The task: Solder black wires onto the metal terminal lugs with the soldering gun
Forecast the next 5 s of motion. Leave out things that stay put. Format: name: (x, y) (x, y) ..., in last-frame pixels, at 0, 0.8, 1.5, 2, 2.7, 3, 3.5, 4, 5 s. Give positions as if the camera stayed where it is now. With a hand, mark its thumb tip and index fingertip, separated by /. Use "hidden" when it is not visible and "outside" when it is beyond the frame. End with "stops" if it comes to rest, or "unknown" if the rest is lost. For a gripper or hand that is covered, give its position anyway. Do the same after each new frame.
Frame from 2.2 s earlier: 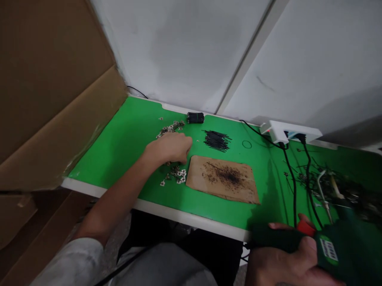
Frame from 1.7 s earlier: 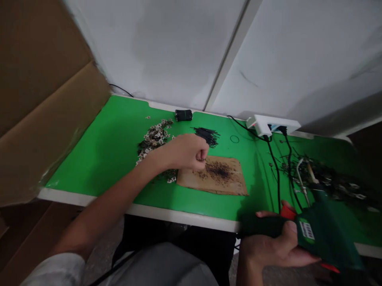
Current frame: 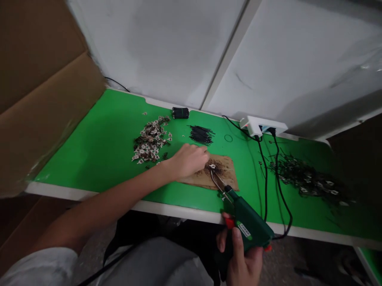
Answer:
green soldering gun: (246, 222) (247, 215) (244, 214) (245, 214) (244, 214) (244, 214) (244, 214) (244, 215) (236, 232)
left hand: (201, 159)/(200, 160) (200, 158)/(200, 160) (200, 157)/(199, 161) (201, 159)/(200, 161) (205, 163)/(201, 167) stops
right hand: (234, 225)/(227, 218) (236, 218)/(234, 216) (234, 216)/(231, 217) (237, 216)/(231, 217) (235, 215)/(227, 215) (234, 215)/(227, 217) (234, 216)/(226, 216) (234, 216)/(226, 217) (221, 227)/(222, 229)

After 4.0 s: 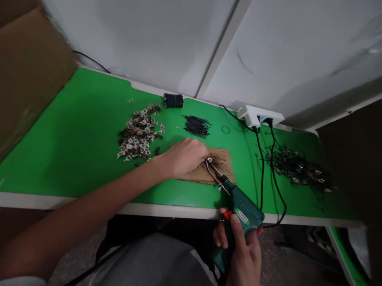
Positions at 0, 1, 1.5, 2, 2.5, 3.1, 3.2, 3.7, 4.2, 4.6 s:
green soldering gun: (244, 211) (235, 229) (297, 189) (345, 226) outside (286, 106) (285, 105) (286, 109) (290, 112) (287, 113)
left hand: (202, 156)/(197, 163) (202, 156)/(196, 162) (199, 155)/(197, 159) (276, 144)/(275, 147) (173, 130)/(173, 129) (154, 143)/(155, 151) (154, 141)/(156, 151) (192, 145)/(194, 147) (202, 155)/(197, 158) (206, 157)/(199, 160)
right hand: (234, 213)/(224, 213) (220, 225)/(220, 225) (298, 189)/(286, 185) (327, 219)/(340, 227) outside (280, 108)/(288, 112) (278, 107)/(285, 112) (280, 110)/(284, 113) (286, 112)/(285, 115) (283, 112)/(283, 115)

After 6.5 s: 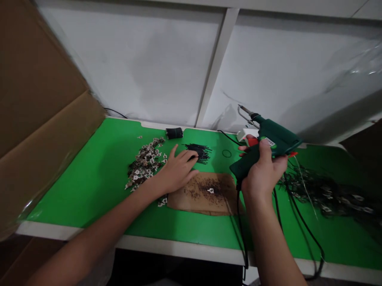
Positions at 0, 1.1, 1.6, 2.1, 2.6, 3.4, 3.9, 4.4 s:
green soldering gun: (270, 139) (294, 149) (269, 214) (249, 264) (246, 265) (251, 266) stops
left hand: (198, 170)/(197, 162) (199, 191)/(195, 194) (194, 188)/(194, 191) (198, 189)/(204, 184) stops
right hand: (265, 138)/(269, 140) (287, 152)/(286, 152) unknown

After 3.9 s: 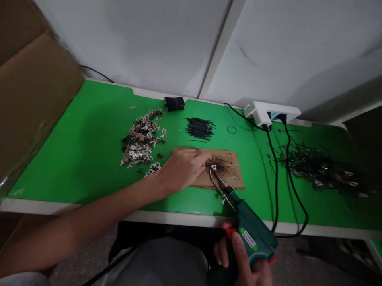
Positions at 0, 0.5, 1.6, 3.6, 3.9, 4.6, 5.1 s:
green soldering gun: (251, 230) (250, 229) (249, 230) hidden hidden hidden (331, 214)
left hand: (203, 166)/(208, 163) (204, 166)/(208, 162) (204, 164)/(207, 164) (285, 148)/(291, 141) (280, 155)/(286, 141) (161, 131)/(166, 134) (211, 168)/(208, 168)

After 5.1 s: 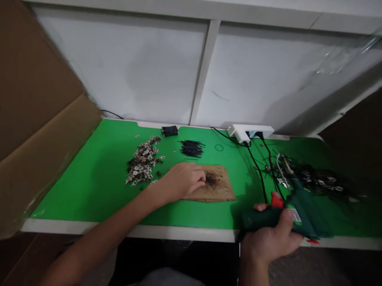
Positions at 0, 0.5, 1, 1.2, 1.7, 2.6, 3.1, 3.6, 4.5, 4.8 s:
green soldering gun: (300, 211) (295, 210) (294, 208) (294, 208) (292, 236) (238, 235) (241, 232) (242, 227) stops
left hand: (202, 181)/(200, 181) (207, 180)/(204, 179) (195, 160)/(193, 158) (188, 157)/(186, 159) (184, 158)/(185, 160) (187, 173)/(189, 175) (192, 175)/(192, 177) (192, 175)/(193, 177) (197, 177)/(196, 179) (196, 177)/(195, 180)
right hand: (286, 207)/(289, 207) (284, 205)/(287, 206) (280, 204)/(289, 203) (281, 204)/(289, 204) (274, 233)/(279, 227) (223, 235)/(221, 241) (224, 231)/(225, 236) (226, 227)/(229, 238) (227, 226)/(230, 235) (226, 228)/(228, 234)

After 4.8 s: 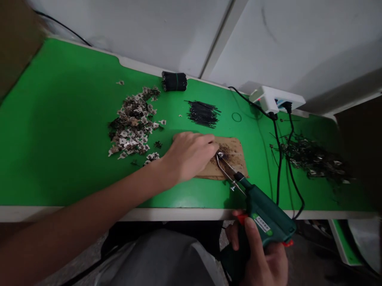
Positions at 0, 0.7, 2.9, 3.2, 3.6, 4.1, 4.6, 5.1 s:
green soldering gun: (265, 217) (263, 217) hidden hidden outside outside (368, 102) (367, 105)
left hand: (208, 152)/(205, 155) (208, 152)/(204, 156) (255, 117)/(253, 116) (205, 114)/(202, 118) (205, 112)/(203, 117) (213, 146)/(210, 150) (158, 117)/(163, 120) (208, 134)/(210, 138)

